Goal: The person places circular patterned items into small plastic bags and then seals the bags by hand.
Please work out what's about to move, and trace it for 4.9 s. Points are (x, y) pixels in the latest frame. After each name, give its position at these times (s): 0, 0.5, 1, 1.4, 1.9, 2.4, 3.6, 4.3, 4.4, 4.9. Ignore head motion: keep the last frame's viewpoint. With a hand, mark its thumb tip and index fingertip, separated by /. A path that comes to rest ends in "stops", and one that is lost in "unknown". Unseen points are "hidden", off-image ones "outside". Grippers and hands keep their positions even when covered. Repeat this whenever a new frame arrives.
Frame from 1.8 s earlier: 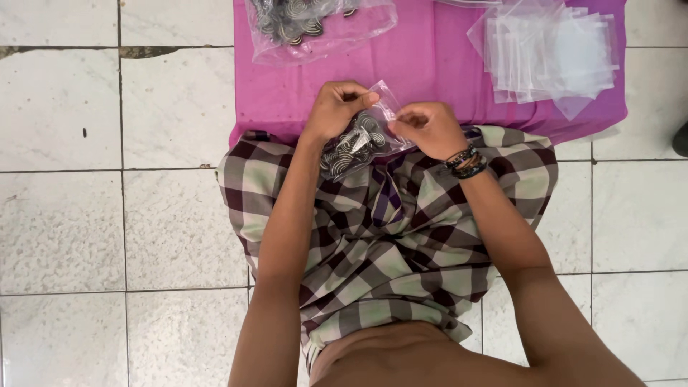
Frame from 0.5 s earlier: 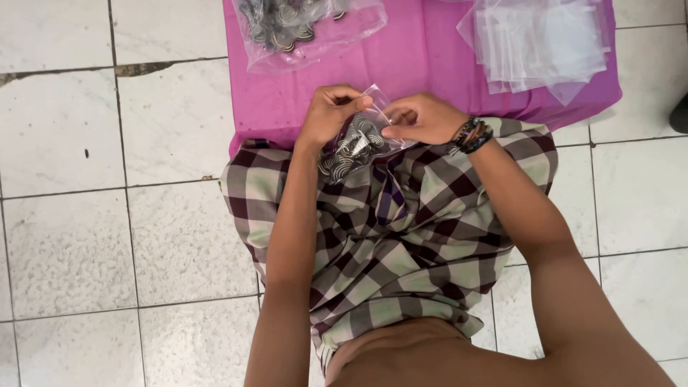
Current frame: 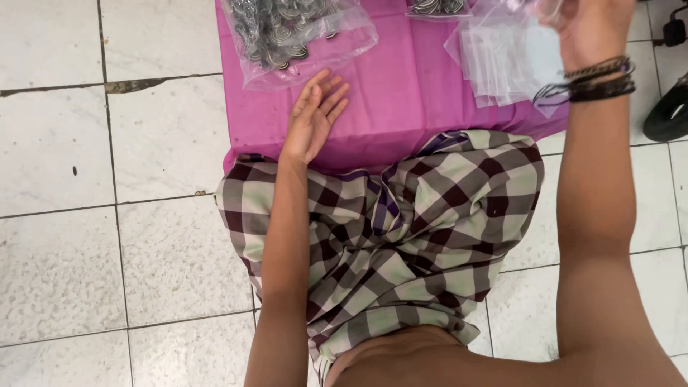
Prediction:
filled zip bag of spiral pieces: (529, 9) outside outside outside stops
small clear zip bag: hidden hidden hidden (541, 48) (381, 67) (388, 86) (384, 87) (383, 81) (386, 83) (396, 107)
left hand: (318, 89)/(328, 70) (310, 90)/(318, 72) (316, 85)/(318, 68) (314, 80)/(317, 66) (337, 92)/(343, 84) (354, 98)/(353, 90) (356, 117)/(353, 97) (353, 116)/(353, 82) (353, 113)/(348, 71) (356, 124)/(360, 116)
right hand: outside outside (486, 82)/(508, 54) (510, 76)/(505, 62) (388, 109)/(369, 100) (359, 119)/(367, 90) (355, 119)/(351, 97) (390, 93)/(381, 90) (372, 113)/(367, 106) (319, 63)/(320, 43)

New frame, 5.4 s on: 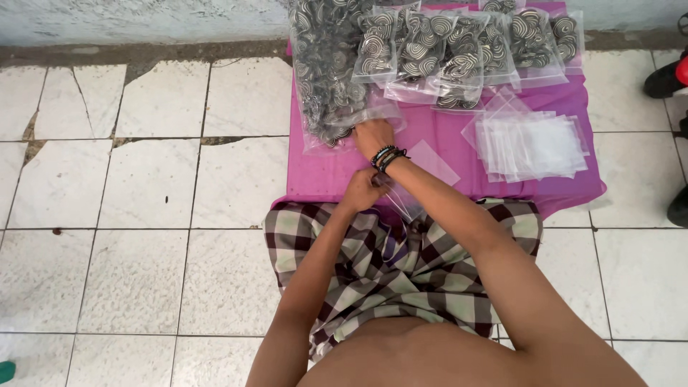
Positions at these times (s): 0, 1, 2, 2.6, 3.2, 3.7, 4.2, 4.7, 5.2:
small clear zip bag: (421, 177) (415, 166) (397, 181) (394, 183) (358, 170) (353, 166) (358, 166) (357, 164) (354, 160)
large clear bag of spiral pieces: (330, 70) (330, 70) (330, 70) (330, 70) (330, 70) (330, 70) (330, 70) (337, 68) (318, 84)
spiral patterned pieces: hidden hidden hidden (383, 173) (349, 171) hidden hidden hidden hidden
spiral patterned pieces: hidden hidden hidden hidden hidden hidden hidden (351, 128) (387, 123)
left hand: (391, 187)/(389, 184) (392, 177)/(393, 168) (419, 187)/(423, 184) (352, 164)/(356, 149) (325, 160)/(346, 154) (318, 161)/(349, 159) (320, 159)/(353, 161) (319, 156)/(348, 158) (314, 155)/(345, 150)
right hand: (353, 130)/(361, 138) (397, 191)/(394, 190) (411, 197)/(416, 199) (405, 207)/(406, 165) (420, 153)/(417, 151) (356, 136)/(363, 118) (342, 134)/(353, 134) (348, 136)/(350, 126) (380, 135)/(381, 125)

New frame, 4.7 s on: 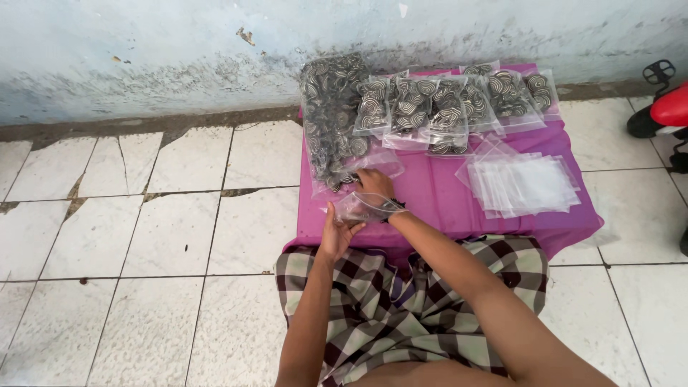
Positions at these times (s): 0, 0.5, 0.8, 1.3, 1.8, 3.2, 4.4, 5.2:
small clear zip bag: (361, 207) (358, 204) (358, 203) (351, 204) (352, 203) (358, 217) (340, 202) (340, 200)
large clear bag of spiral pieces: (337, 125) (307, 130) stops
spiral patterned pieces: (356, 177) (385, 169) (388, 168) (374, 184) (380, 179) hidden hidden hidden
spiral patterned pieces: hidden hidden hidden hidden hidden (356, 180) (340, 201) (337, 199)
left hand: (325, 201)/(353, 202) (321, 200)/(350, 195) (321, 199)/(349, 195) (317, 199)/(352, 197) (318, 198)/(350, 197) (325, 211)/(349, 208) (304, 205)/(337, 194) (299, 205)/(335, 196)
right hand: (353, 184)/(355, 175) (379, 180)/(380, 171) (381, 179)/(383, 161) (369, 191)/(366, 182) (376, 190)/(370, 176) (350, 182)/(357, 179) (369, 171)/(373, 175) (340, 181)/(354, 186)

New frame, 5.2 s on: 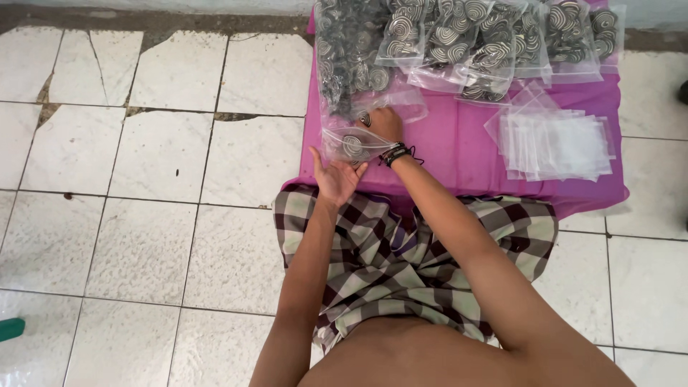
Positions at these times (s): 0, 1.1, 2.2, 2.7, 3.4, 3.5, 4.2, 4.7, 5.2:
small clear zip bag: (355, 145) (359, 145) (366, 161) (370, 154) (380, 159) (380, 158) (402, 158) (431, 128) (491, 81)
spiral patterned pieces: (365, 119) (394, 119) (405, 168) (416, 157) (422, 168) (416, 168) (400, 155) hidden hidden
left hand: (308, 147)/(349, 140) (307, 144)/(351, 133) (323, 143)/(365, 141) (326, 143)/(363, 142) (339, 149)/(368, 149) (358, 161)/(363, 151) (378, 172)/(370, 151) (381, 170)/(372, 149) (409, 168)/(378, 121)
right hand: (354, 121)/(369, 128) (390, 131)/(400, 115) (403, 178)/(400, 156) (414, 170)/(417, 145) (418, 174)/(416, 158) (417, 174)/(411, 157) (418, 187)/(414, 163) (438, 157)/(445, 122) (526, 106)/(517, 71)

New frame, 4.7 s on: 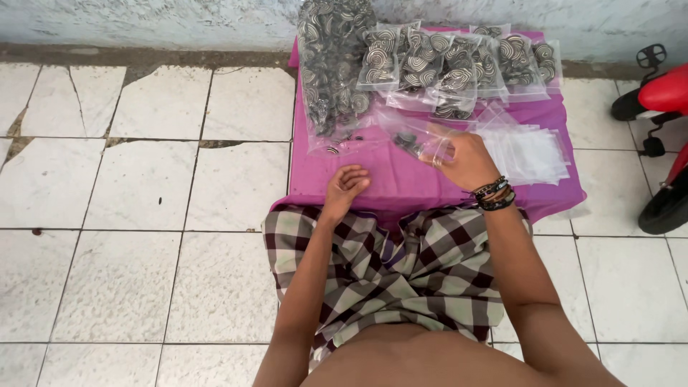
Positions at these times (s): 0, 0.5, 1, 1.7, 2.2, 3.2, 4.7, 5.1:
small clear zip bag: (414, 138) (462, 93) (431, 143) (421, 149) (410, 154) (310, 156) (319, 157) (320, 157)
left hand: (368, 182)/(358, 164) (395, 176)/(364, 136) (418, 163)/(412, 119) (412, 159)/(417, 136) (415, 162)/(366, 110) (339, 163)/(296, 143) (337, 172)/(303, 146) (337, 172)/(303, 147)
right hand: (422, 163)/(425, 132) (494, 111)/(483, 85) (464, 141)/(431, 124) (436, 160)/(409, 140) (410, 162)/(386, 128) (379, 169)/(373, 157) (338, 147)/(335, 152) (342, 143)/(349, 146)

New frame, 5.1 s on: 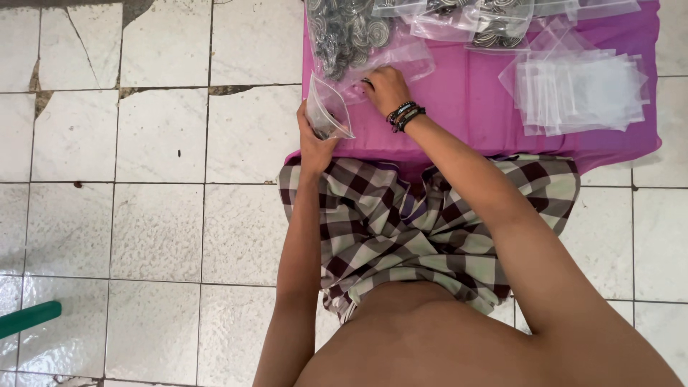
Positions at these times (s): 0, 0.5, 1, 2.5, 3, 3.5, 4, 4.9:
spiral patterned pieces: (368, 83) (381, 72) (339, 92) hidden hidden hidden hidden hidden
right hand: (358, 87)/(366, 89) (368, 78)/(373, 68) (326, 99)/(324, 87) (374, 93)/(370, 102) (345, 91)/(348, 100) (336, 89)/(320, 77) (346, 100)/(345, 100) (331, 90)/(325, 79)

